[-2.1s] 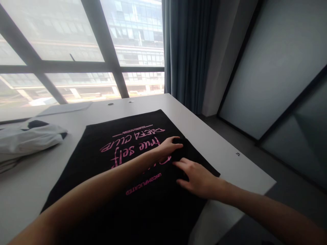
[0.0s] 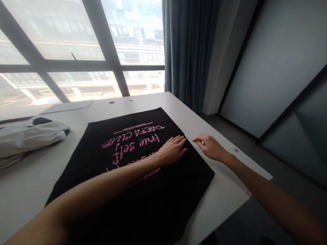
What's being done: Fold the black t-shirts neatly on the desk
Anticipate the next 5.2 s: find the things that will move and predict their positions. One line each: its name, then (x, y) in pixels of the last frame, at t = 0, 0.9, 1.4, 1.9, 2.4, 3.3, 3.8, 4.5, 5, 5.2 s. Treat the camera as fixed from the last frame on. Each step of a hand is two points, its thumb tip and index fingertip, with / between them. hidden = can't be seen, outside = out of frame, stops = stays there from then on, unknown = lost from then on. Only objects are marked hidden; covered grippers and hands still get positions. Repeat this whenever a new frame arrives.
left hand: (187, 151)/(188, 142) (184, 147)/(185, 140) (174, 145)/(175, 136) (174, 144)/(175, 136) (168, 135)/(169, 127) (57, 183)/(72, 170) (97, 187)/(103, 171) (101, 196)/(107, 173) (98, 205)/(106, 179) (100, 227)/(112, 193)
right hand: (196, 141)/(191, 143) (185, 133)/(181, 131) (178, 144)/(175, 134) (183, 165)/(176, 149) (181, 139)/(176, 131) (184, 126)/(179, 123) (184, 130)/(179, 125) (169, 156)/(165, 143) (173, 154)/(167, 141) (174, 161)/(166, 148)

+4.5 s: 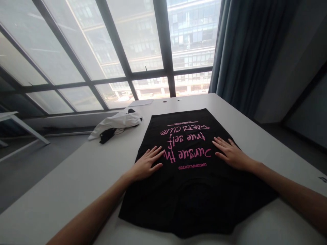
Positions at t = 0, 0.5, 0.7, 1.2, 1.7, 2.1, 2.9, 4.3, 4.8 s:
left hand: (162, 165)/(165, 151) (162, 170)/(167, 154) (164, 183)/(171, 165) (164, 184)/(173, 167) (165, 192)/(175, 173) (165, 185)/(175, 168) (160, 168)/(165, 156) (150, 215)/(155, 218) (149, 160)/(150, 163)
right hand: (215, 153)/(211, 141) (220, 152)/(214, 138) (220, 159)/(212, 145) (222, 166)/(214, 151) (226, 163)/(220, 145) (223, 167)/(216, 150) (222, 157)/(219, 142) unknown

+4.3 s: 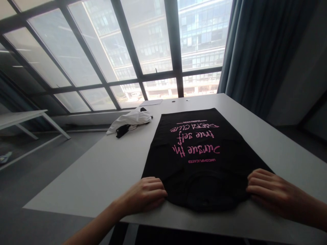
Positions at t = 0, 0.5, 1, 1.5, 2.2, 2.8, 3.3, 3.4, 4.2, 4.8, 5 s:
black t-shirt with pink lettering: (197, 146) (196, 143) (195, 133) (195, 133) (195, 133) (193, 130) stops
left hand: (163, 197)/(168, 200) (162, 150)/(163, 153) (171, 129)/(169, 133) (160, 137)/(158, 140) (160, 139)/(158, 136) (161, 132)/(158, 129) (162, 130)/(159, 128) (162, 131)/(158, 129) (162, 128)/(159, 127) (195, 135)/(194, 129) (194, 134)/(193, 129)

